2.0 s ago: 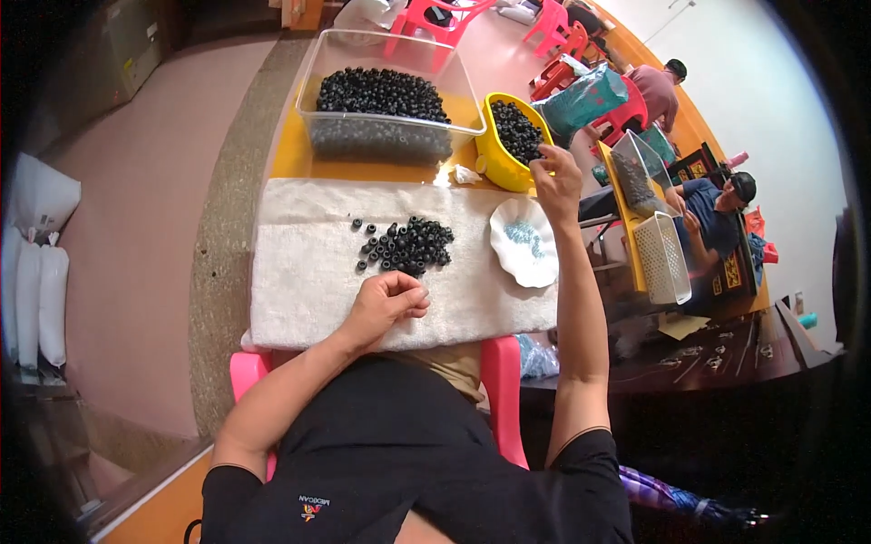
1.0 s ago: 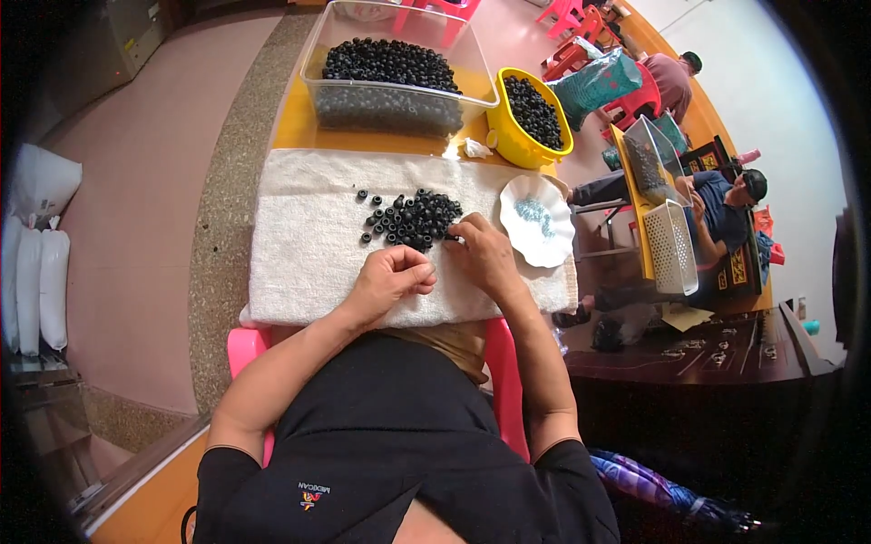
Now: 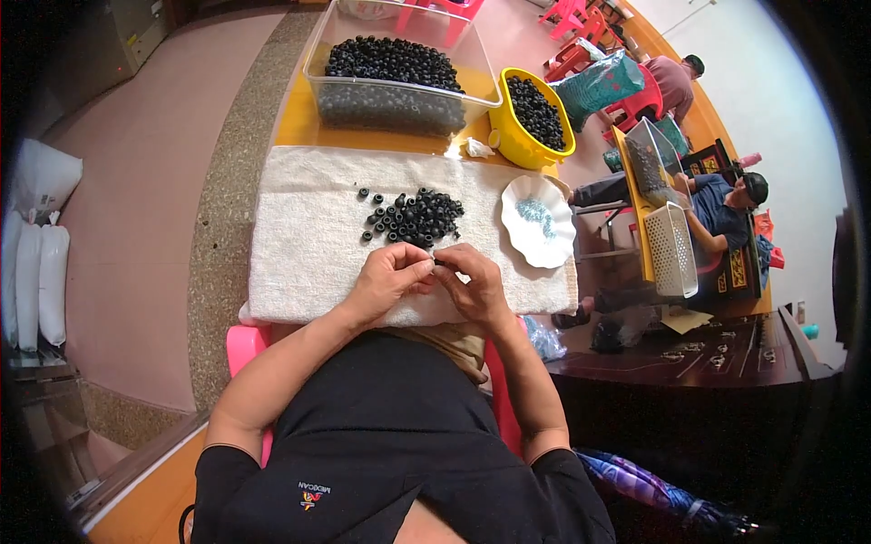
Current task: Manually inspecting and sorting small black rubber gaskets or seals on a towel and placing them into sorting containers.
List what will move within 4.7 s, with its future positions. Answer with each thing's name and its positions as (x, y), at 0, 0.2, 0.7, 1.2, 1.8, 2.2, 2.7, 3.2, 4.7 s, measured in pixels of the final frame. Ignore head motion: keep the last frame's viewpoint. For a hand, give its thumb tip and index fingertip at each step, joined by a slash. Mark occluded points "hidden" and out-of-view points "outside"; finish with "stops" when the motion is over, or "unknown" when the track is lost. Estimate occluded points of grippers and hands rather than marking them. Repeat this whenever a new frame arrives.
right hand: (437, 269)/(439, 254) (436, 270)/(436, 257) (438, 278)/(436, 263) (441, 279)/(440, 266) (432, 281)/(437, 264) (520, 254)/(523, 244) (548, 242)/(550, 243) (539, 236)/(537, 232) (448, 273)/(446, 260)

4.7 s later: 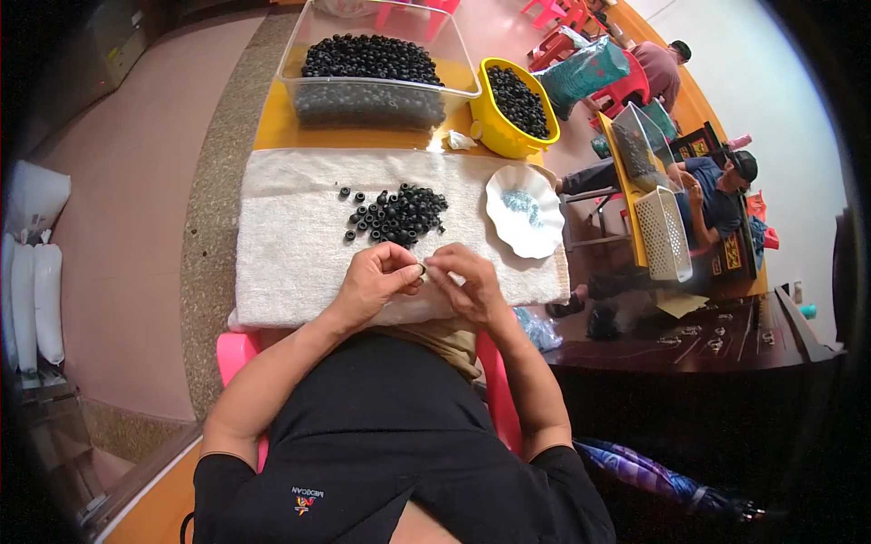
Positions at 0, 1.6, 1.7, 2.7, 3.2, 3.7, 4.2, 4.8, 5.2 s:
right hand: (434, 269)/(431, 255) (433, 259)/(426, 258) (433, 259)/(426, 258) (429, 267)/(424, 271) (432, 271)/(437, 256) (423, 280)/(433, 254) (422, 284)/(425, 259) (494, 214)/(496, 200) (542, 135)/(549, 123)

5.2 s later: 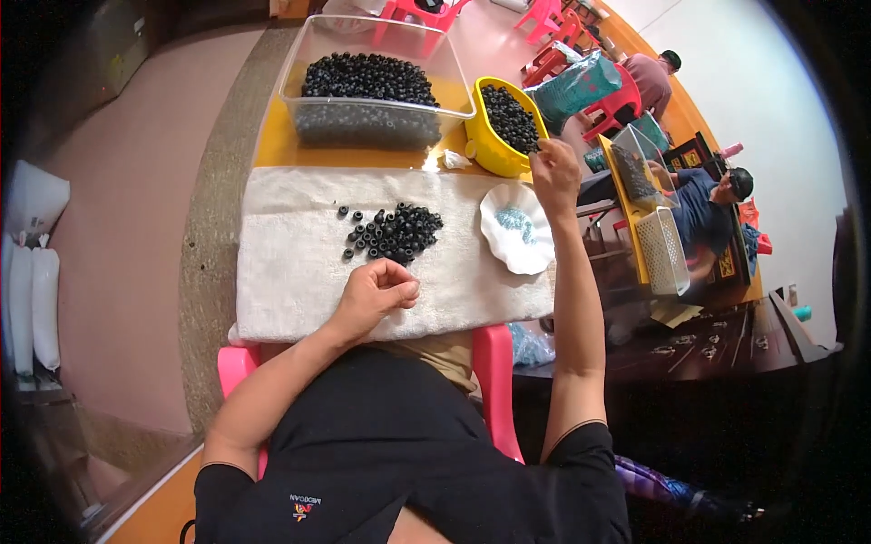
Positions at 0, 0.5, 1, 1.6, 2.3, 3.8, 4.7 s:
small black rubber seal: hidden hidden hidden hidden (420, 237) (411, 277) (412, 281)
right hand: (535, 153)/(541, 141) (479, 238)/(482, 229) (435, 247)/(436, 233) (436, 253)/(444, 250) (427, 254)/(424, 235) (413, 284)/(416, 273) (507, 235)/(509, 229)

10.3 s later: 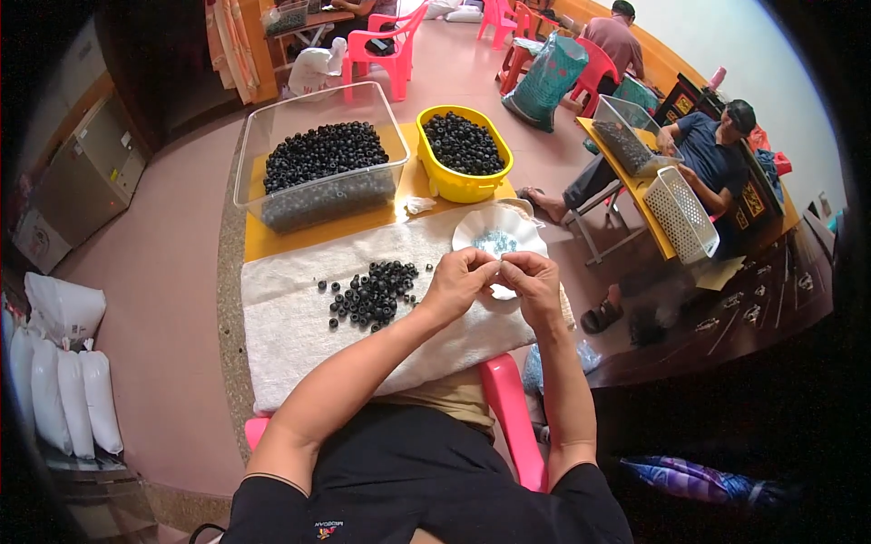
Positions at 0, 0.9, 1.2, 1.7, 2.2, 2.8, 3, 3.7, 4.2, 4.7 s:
small black rubber seal: (498, 264) (490, 270) (489, 279) (462, 312) (438, 357) (411, 358) (411, 358) hidden hidden hidden
left hand: (499, 264)/(499, 267) (490, 262)/(487, 268) (485, 270)/(488, 278) (453, 309)/(457, 310) (432, 361)/(431, 354) (406, 358)/(401, 356) (405, 356)/(401, 355) (404, 356)/(401, 354) (404, 355)/(401, 353) (404, 357)/(412, 344)
right hand: (505, 265)/(501, 259) (498, 271)/(497, 256) (489, 283)/(487, 274) (469, 307)/(466, 302) (442, 361)/(441, 356) (421, 364)/(411, 353) (431, 329)/(426, 322) (427, 308)/(424, 303) (437, 312)/(427, 302) (409, 338)/(402, 330)

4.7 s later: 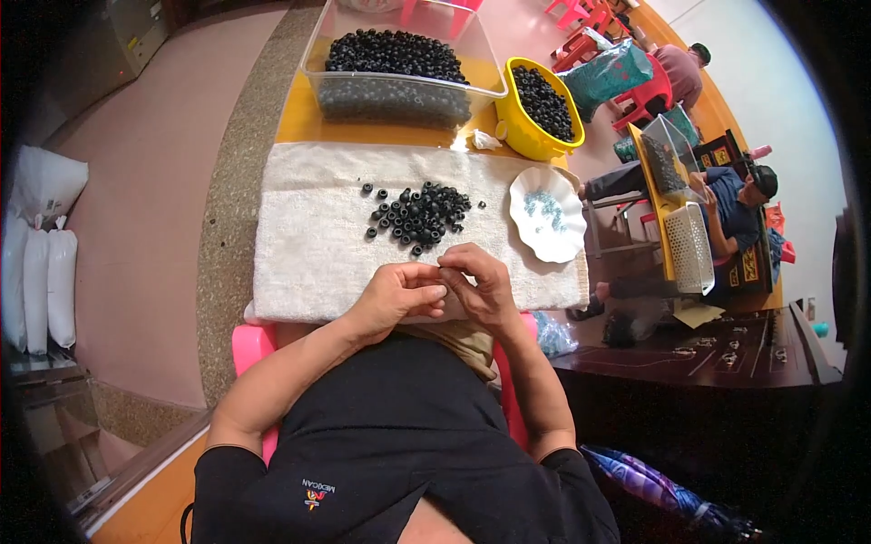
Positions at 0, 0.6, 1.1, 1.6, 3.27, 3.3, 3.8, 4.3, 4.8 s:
left hand: (441, 289)/(448, 278) (438, 296)/(445, 281) (435, 295)/(442, 283) (436, 294)/(441, 282) (440, 293)/(438, 285) (440, 292)/(437, 285) (437, 286)/(434, 279) stops
right hand: (447, 271)/(445, 260) (444, 283)/(447, 275) (443, 278)/(444, 270) (438, 278)/(445, 272) (447, 291)/(445, 290) (447, 290)/(444, 290) (447, 287)/(440, 274) (439, 299)/(443, 273) (437, 291)/(442, 271)

